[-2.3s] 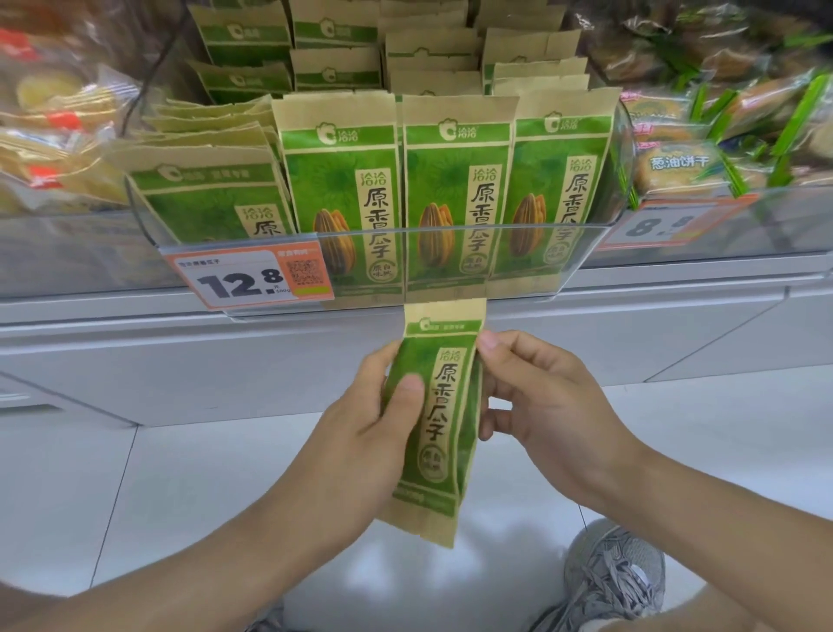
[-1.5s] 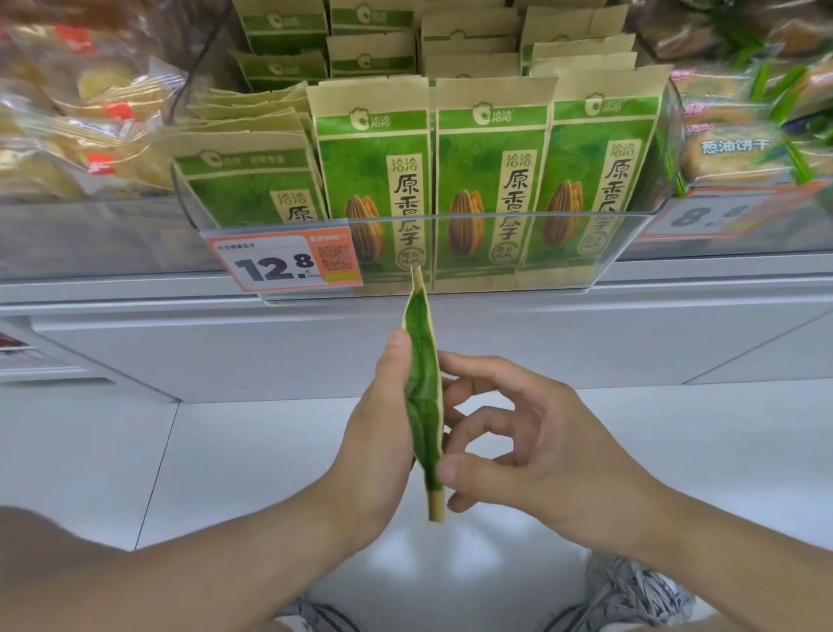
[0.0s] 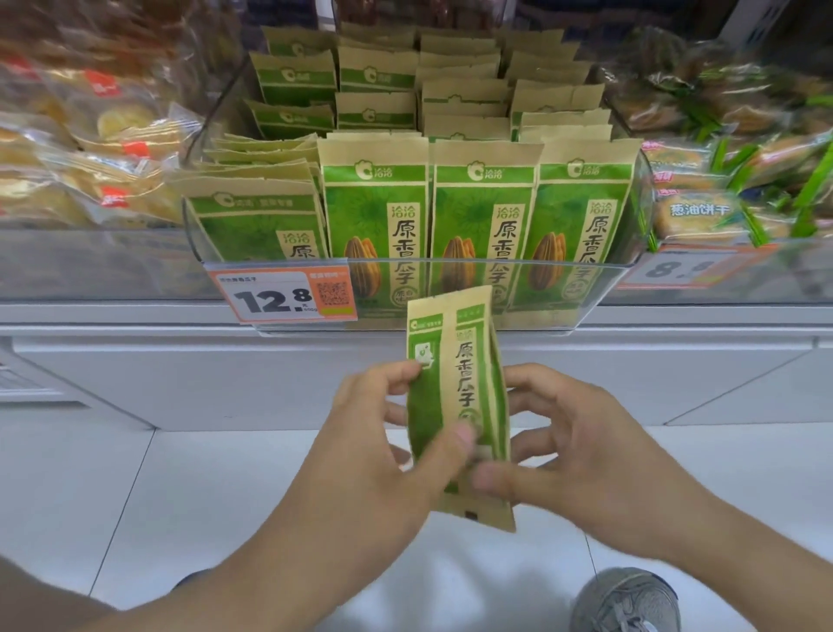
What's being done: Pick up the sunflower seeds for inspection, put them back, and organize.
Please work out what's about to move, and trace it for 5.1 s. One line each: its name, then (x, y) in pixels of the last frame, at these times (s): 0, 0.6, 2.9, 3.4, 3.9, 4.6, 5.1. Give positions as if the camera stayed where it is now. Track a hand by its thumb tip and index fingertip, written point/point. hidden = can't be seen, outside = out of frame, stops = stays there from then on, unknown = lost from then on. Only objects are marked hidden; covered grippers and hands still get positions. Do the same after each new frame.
green sunflower seed packet: (459, 407) (432, 273) hidden hidden hidden hidden hidden
green sunflower seed packet: hidden hidden (241, 114) (414, 276) (465, 483) (435, 450) (446, 456)
left hand: (470, 413)/(429, 360) (385, 302)/(403, 229) (225, 155)/(171, 70) (401, 198)/(432, 264) (442, 446)/(449, 470) (416, 435)/(406, 426) (436, 400)/(426, 420)
right hand: (465, 479)/(462, 393) (473, 334)/(497, 283) (282, 106)/(277, 111) (443, 181)/(488, 206) (480, 400)/(504, 416) (493, 523)/(455, 424) (436, 465)/(437, 386)

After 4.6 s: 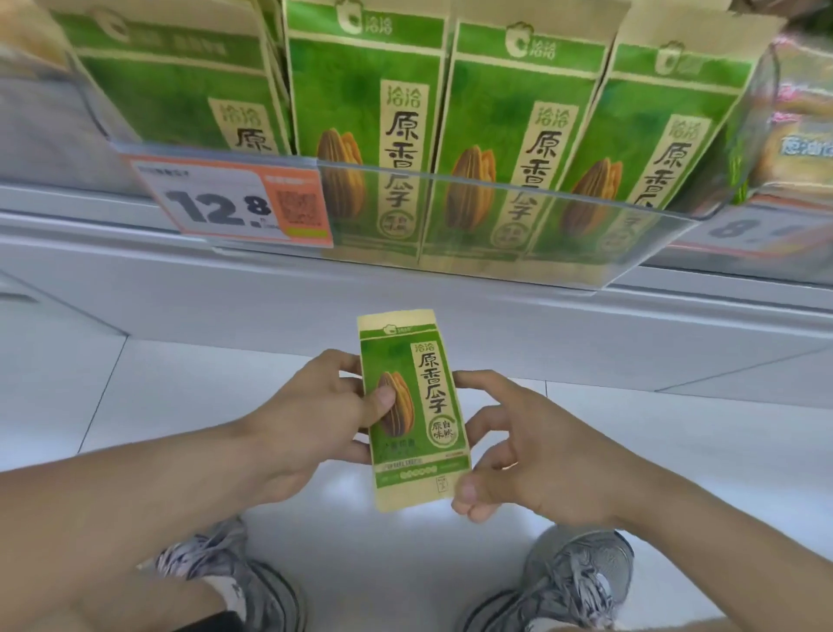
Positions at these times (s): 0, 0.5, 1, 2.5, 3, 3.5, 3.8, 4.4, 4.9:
green sunflower seed packet: (413, 408) (423, 423) (450, 456) (426, 402) (401, 448) (388, 465) (382, 439) (383, 431) (383, 422)
left hand: (393, 390)/(385, 376) (419, 359)/(406, 378) (440, 402)/(460, 386) (403, 386)/(407, 403) (430, 363)/(443, 345) (420, 358)/(441, 446) (397, 344)/(425, 378) (383, 340)/(415, 366) (385, 332)/(411, 357)
right hand: (466, 495)/(439, 382) (408, 440)/(424, 339) (454, 381)/(426, 378) (443, 381)/(452, 365) (440, 363)/(437, 407) (421, 383)/(426, 422) (368, 492)/(392, 407) (375, 502)/(387, 402) (381, 519)/(381, 405)

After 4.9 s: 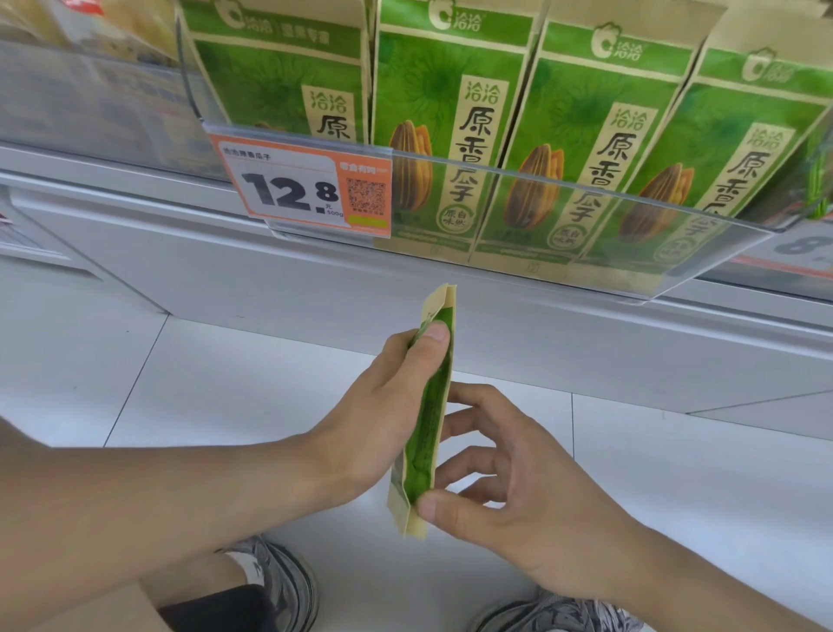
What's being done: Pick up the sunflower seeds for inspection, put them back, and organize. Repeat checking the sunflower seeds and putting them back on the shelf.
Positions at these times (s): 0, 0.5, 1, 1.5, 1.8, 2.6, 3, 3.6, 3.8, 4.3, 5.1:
green sunflower seed packet: (427, 412) (456, 400) (441, 394) (437, 395) (432, 396) (379, 365) outside outside outside hidden hidden
left hand: (439, 322)/(455, 352) (427, 325)/(443, 352) (486, 357)/(470, 343) (419, 305)/(441, 342) (417, 316)/(425, 345) (401, 389)/(356, 362) unknown
right hand: (419, 507)/(424, 396) (478, 387)/(464, 379) (468, 399)/(451, 378) (478, 395)/(481, 356) (474, 464)/(465, 372) (423, 386)/(439, 291) (563, 3)/(596, 56) outside outside outside outside

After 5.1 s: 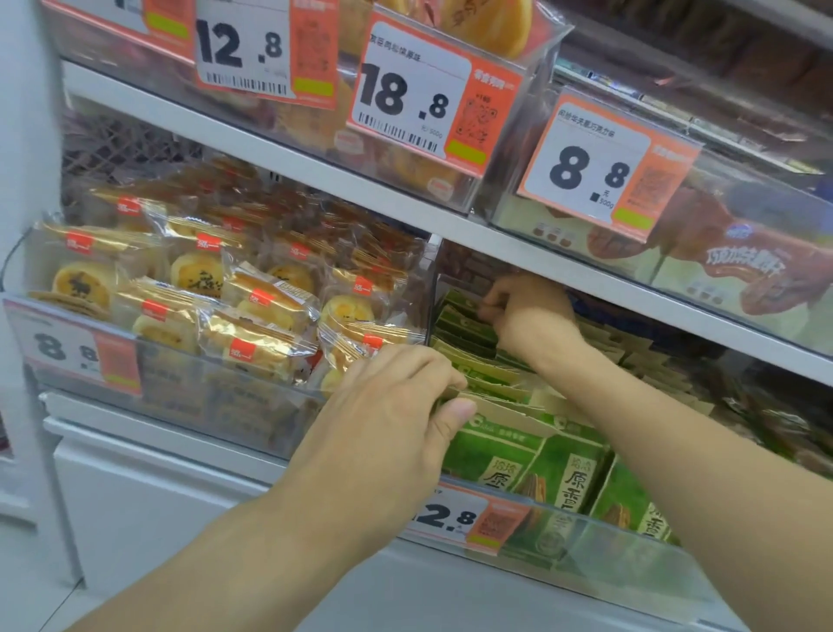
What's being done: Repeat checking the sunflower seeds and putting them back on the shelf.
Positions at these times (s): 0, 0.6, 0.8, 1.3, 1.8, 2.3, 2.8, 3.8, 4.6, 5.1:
green sunflower seed packet: (466, 317) (760, 441) (698, 570) outside outside outside outside outside outside outside
left hand: (479, 399)/(477, 386) (695, 455)/(634, 406) (677, 504)/(638, 556) outside outside outside outside outside outside outside
right hand: (490, 309)/(486, 312) outside/(786, 417) (771, 475)/(690, 467) outside outside outside outside outside outside outside

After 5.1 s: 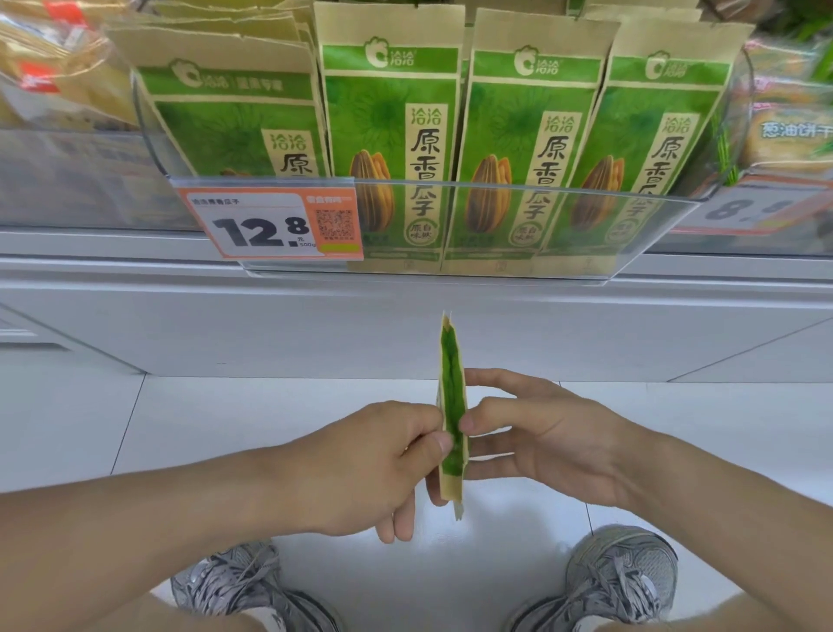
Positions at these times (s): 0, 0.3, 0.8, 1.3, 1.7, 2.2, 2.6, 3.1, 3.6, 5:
green sunflower seed packet: (452, 410) (450, 400) (447, 414) (421, 423) (434, 453) (427, 423) (427, 429) (437, 423) (460, 409) (446, 374)
left hand: (440, 431)/(433, 472) (451, 426)/(438, 463) (418, 472)/(399, 463) (413, 365)/(423, 292) (465, 365)/(485, 404) (425, 343)/(469, 366) (426, 336)/(459, 368) (504, 408)/(498, 364) (443, 405)/(462, 404) (464, 379)/(432, 305)
right hand: (458, 439)/(442, 386) (466, 426)/(431, 379) (473, 362)/(469, 385) (471, 358)/(451, 387) (463, 379)/(460, 406) (407, 487)/(436, 386) (418, 528)/(414, 394) (419, 576)/(445, 353) (476, 402)/(491, 357) (470, 474)/(470, 343)

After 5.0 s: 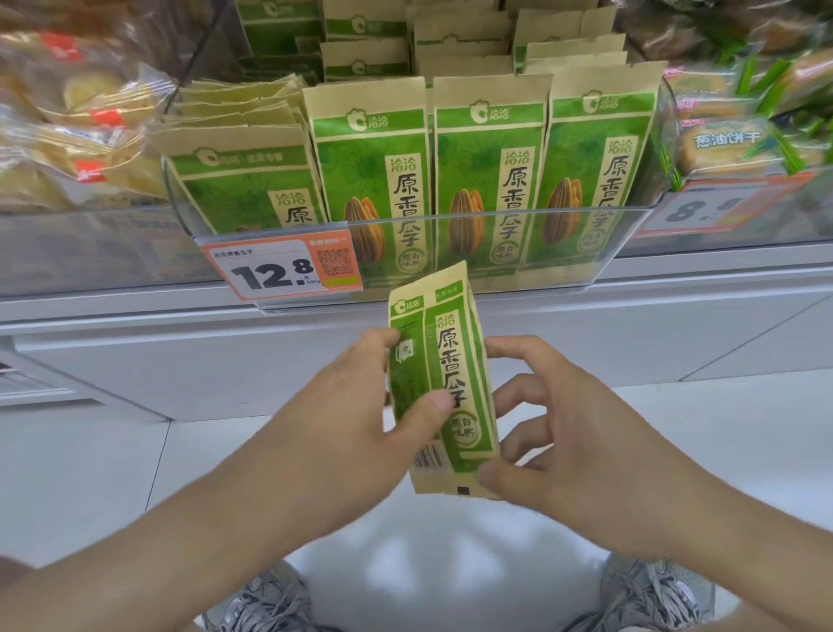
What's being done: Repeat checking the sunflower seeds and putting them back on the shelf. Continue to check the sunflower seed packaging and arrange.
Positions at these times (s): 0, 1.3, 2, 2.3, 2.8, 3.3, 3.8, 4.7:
green sunflower seed packet: (444, 382) (376, 190) (278, 156) (266, 167) (279, 164) (301, 173) (283, 182) (251, 199)
green sunflower seed packet: hidden hidden hidden hidden hidden hidden outside (521, 476)
left hand: (458, 383)/(426, 323) (324, 233)/(293, 132) (242, 183)/(182, 78) (224, 145)/(140, 22) (248, 163)/(241, 127) (259, 153)/(252, 116) (264, 116)/(280, 65) (506, 427)/(510, 436)
right hand: (475, 472)/(461, 351) (378, 221)/(406, 133) (278, 170)/(265, 91) (286, 211)/(197, 70) (235, 133)/(224, 48) (344, 102)/(348, 60) unknown

